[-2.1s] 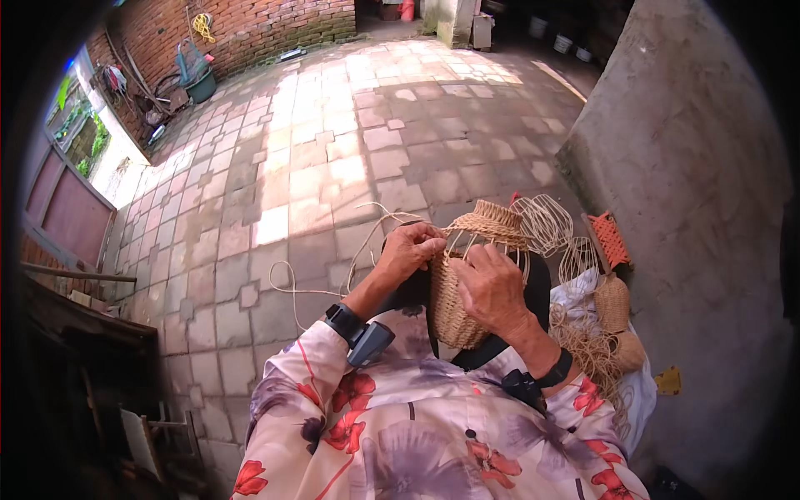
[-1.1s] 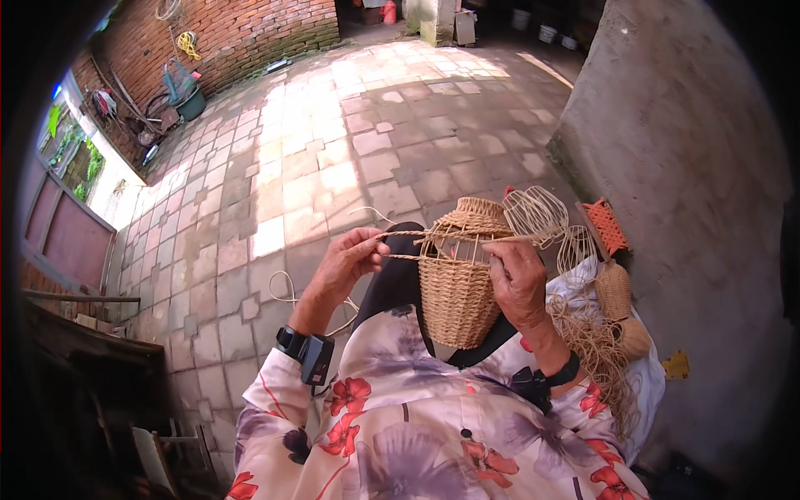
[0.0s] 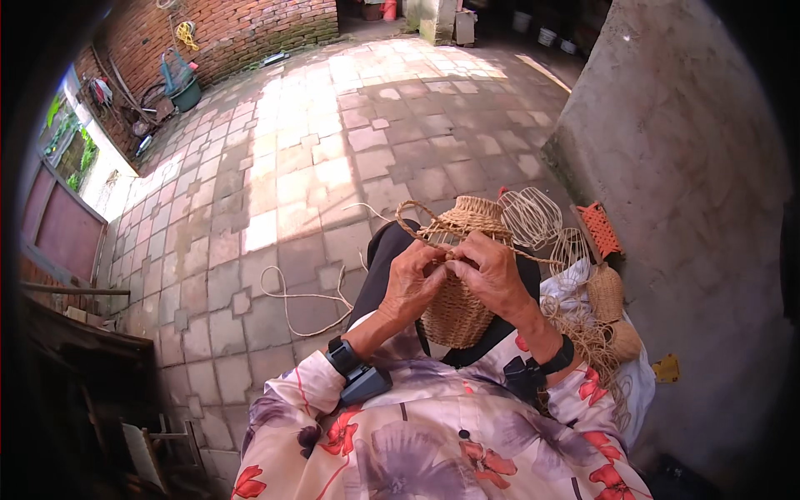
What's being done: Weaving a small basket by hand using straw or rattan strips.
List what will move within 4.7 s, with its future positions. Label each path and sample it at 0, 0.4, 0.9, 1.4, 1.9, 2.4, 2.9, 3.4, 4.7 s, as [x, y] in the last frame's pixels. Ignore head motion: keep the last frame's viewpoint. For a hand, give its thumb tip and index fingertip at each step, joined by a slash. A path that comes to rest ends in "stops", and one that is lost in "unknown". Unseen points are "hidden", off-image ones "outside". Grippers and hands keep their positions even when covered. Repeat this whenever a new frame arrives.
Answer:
twisted straw strand: [406, 215] [440, 233] [359, 324] [407, 288] [413, 235] [412, 234] [410, 244] [403, 245] [397, 243]
right hand: [453, 265]/[456, 257] [437, 275]/[436, 269] [428, 300]/[420, 284] [466, 269]/[470, 260] [473, 257]/[478, 252] [472, 248]/[471, 239] [480, 264]/[480, 257] [467, 253]/[469, 249] [469, 264]/[472, 261]

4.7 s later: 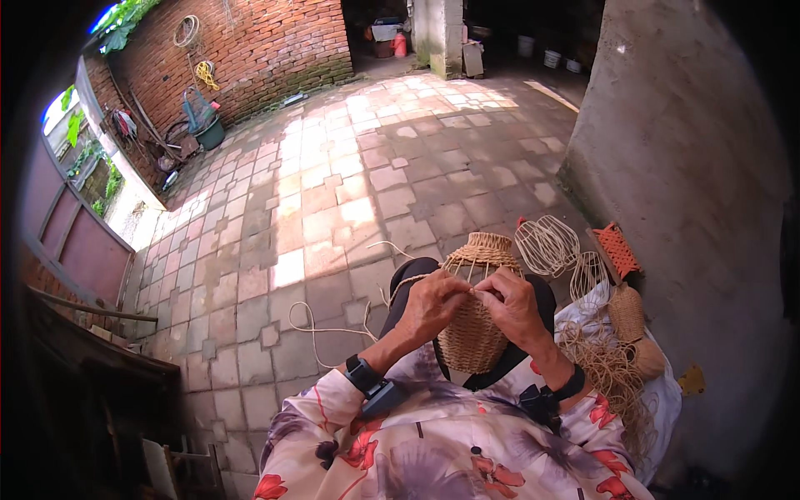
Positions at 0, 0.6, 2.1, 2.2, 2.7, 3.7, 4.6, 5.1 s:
twisted straw strand: [412, 279] [405, 288] [403, 283] [407, 280] [418, 272] [443, 292] [457, 297] [457, 297]
left hand: [464, 297]/[465, 290] [461, 293]/[460, 275] [458, 295]/[453, 293] [457, 294]/[453, 290] [458, 294]/[456, 289] [431, 314]/[418, 302] [445, 304]/[441, 307] [444, 307]/[441, 307]

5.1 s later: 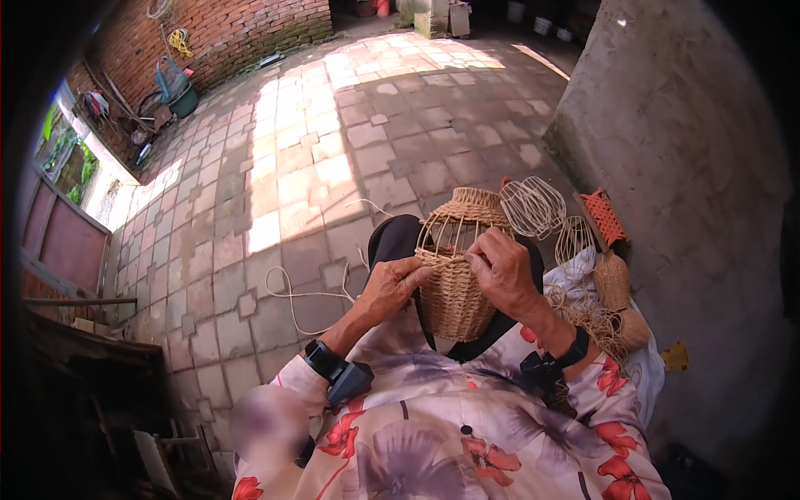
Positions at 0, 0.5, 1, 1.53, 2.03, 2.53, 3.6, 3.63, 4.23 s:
woven straw basket: [464, 265] [462, 265] [465, 266] [463, 265] [460, 266] [448, 270] [471, 245] [468, 245] [464, 272]
twisted straw strand: hidden hidden hidden hidden hidden hidden [476, 202] [476, 202] [488, 255]
left hand: [430, 270]/[427, 270] [432, 286]/[423, 293] [424, 277]/[414, 277] [458, 262]/[457, 259] [454, 270]/[447, 268] [406, 280]/[406, 292] [390, 296]/[397, 284] [393, 296]/[400, 284] [434, 286]/[437, 269]
right hand: [473, 258]/[479, 256] [467, 249]/[468, 241] [480, 265]/[487, 260] [499, 270]/[488, 261] [530, 270]/[528, 252] [538, 243]/[527, 240] [507, 290]/[501, 289] [506, 290]/[500, 289] [515, 302]/[514, 299]

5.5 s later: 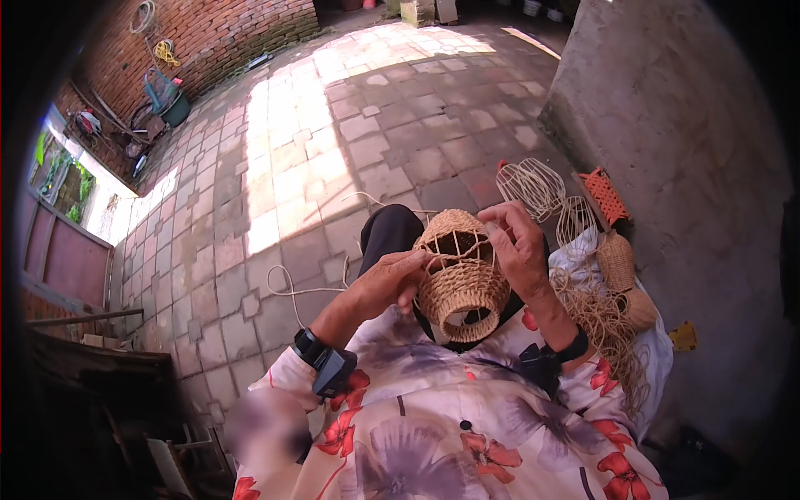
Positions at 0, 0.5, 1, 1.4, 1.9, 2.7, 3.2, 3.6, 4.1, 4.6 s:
twisted straw strand: [465, 251] [476, 250] [524, 242] [526, 243] [525, 217] [375, 248] [408, 265] [390, 210] [405, 197] [382, 232]
left hand: [423, 252]/[439, 266] [443, 291]/[449, 275] [409, 253]/[414, 222] [395, 258]/[401, 255] [432, 262]/[433, 270] [331, 224]/[338, 235] [386, 256]/[397, 274] [434, 256]/[420, 242] [422, 261]/[412, 241] [378, 253]/[378, 261]
right hand: [491, 228]/[487, 217] [502, 245]/[498, 238] [598, 223]/[591, 215] [585, 230]/[579, 226] [606, 181]/[608, 169] [494, 286]/[493, 283] [470, 244]/[474, 236] [480, 247]/[480, 243] [495, 247]/[495, 245] [455, 238]/[453, 228]

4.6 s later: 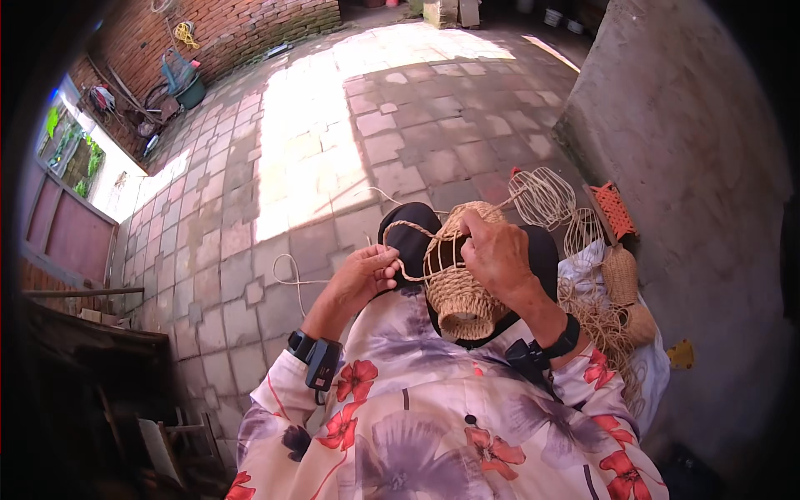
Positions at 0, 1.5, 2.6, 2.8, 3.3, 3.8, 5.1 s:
woven straw basket: [470, 269] [474, 259] [474, 252] [472, 252] [476, 250] [477, 251] [476, 257]
twisted straw strand: [400, 226] [380, 253] [412, 246] [384, 270] [453, 227] [463, 232] [480, 239]
left hand: [391, 248]/[391, 256] [369, 238]/[379, 241] [391, 248]/[392, 238] [353, 265]/[352, 263] [451, 246]/[449, 248] [452, 252]/[442, 235] [442, 238]/[443, 231]
right hand: [470, 239]/[469, 228] [515, 242]/[518, 238] [504, 249]/[509, 237] [506, 248]/[511, 237] [514, 252]/[519, 243] [516, 254]/[522, 247] [519, 270]/[526, 266]

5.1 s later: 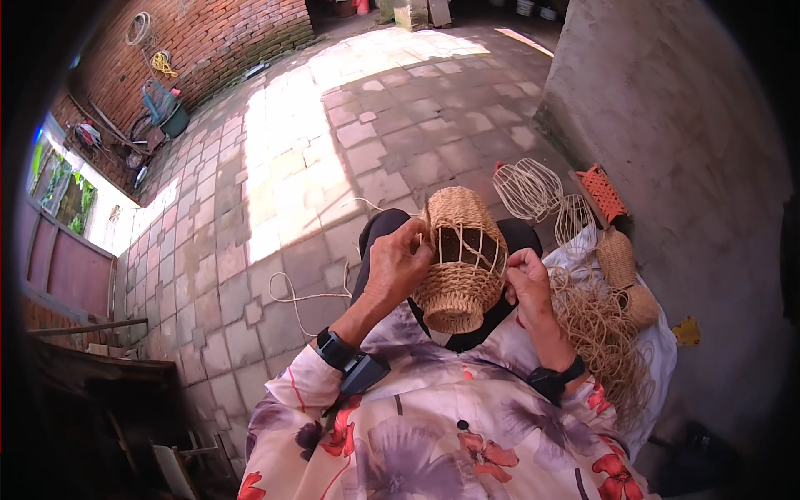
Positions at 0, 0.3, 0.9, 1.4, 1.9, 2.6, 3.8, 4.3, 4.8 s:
twisted straw strand: [460, 240] [402, 265] [385, 286] [383, 297] [388, 228] [411, 257] [416, 259] [404, 252] [446, 247]
left hand: [422, 243]/[422, 236] [377, 270]/[376, 258] [364, 283]/[363, 288] [363, 290]/[362, 299] [403, 244]/[402, 256] [398, 266]/[393, 258] [410, 261]/[406, 253] [406, 265]/[403, 273] [440, 254]/[438, 247]
right hand: [505, 266]/[511, 262] [506, 265]/[510, 260] [485, 269]/[469, 261] [443, 247]/[443, 243] [487, 258]/[486, 255] [488, 258]/[489, 255] [511, 256]/[515, 252] [515, 257]/[520, 253] [508, 262]/[513, 264]

